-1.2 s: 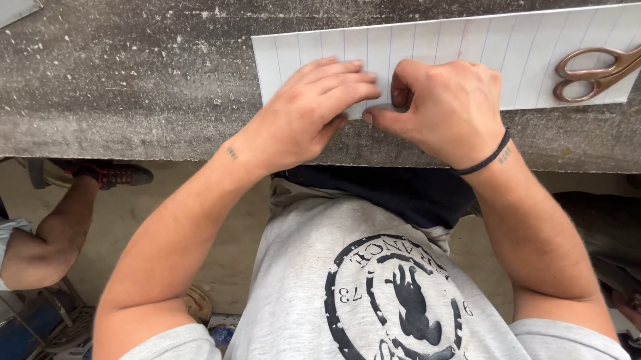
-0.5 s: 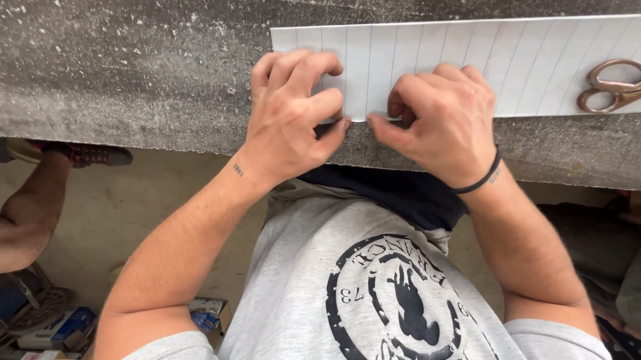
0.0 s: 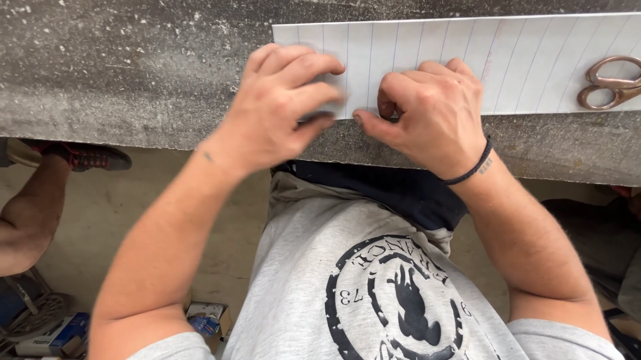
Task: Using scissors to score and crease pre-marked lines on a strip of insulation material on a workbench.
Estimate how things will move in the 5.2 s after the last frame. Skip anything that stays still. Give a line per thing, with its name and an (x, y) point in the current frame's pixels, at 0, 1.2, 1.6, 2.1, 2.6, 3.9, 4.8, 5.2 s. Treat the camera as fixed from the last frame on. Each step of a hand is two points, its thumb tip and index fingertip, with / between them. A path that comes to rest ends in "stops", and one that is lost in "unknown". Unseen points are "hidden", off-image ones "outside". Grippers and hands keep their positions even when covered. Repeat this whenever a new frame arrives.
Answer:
white lined insulation strip: (473, 62) (433, 68) (411, 33) (413, 33) (419, 38) (406, 37) (410, 37) (414, 38)
copper-handled scissors: (615, 85) outside (597, 90) (440, 138) (436, 132) (483, 23) (493, 34) (478, 61)
left hand: (333, 117)/(337, 100) (314, 170)/(311, 161) (377, 156)/(373, 150) (410, 138)/(399, 108) (411, 140)/(417, 81) (402, 139)/(422, 103) stops
right hand: (360, 110)/(398, 112) outside (571, 95)/(615, 89) (427, 136)/(444, 120) (427, 122)/(445, 114) (465, 20)/(503, 17) (469, 31)/(504, 22) unknown

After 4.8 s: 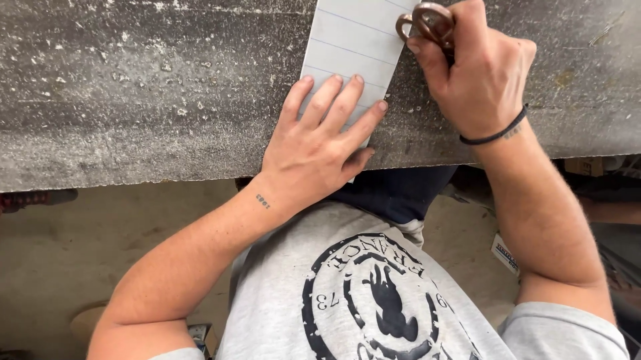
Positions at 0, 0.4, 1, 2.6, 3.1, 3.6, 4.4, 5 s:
white lined insulation strip: (359, 35) (360, 41) (377, 59) (368, 73) (368, 73) (368, 73) (367, 70) (298, 102)
copper-handled scissors: (437, 28) (425, 54) (410, 89) (393, 138) (380, 154) (385, 159) (366, 166) (522, 194)
left hand: (368, 143)/(381, 104) (368, 144)/(381, 102) (374, 69)/(401, 20) (377, 43)/outside unknown

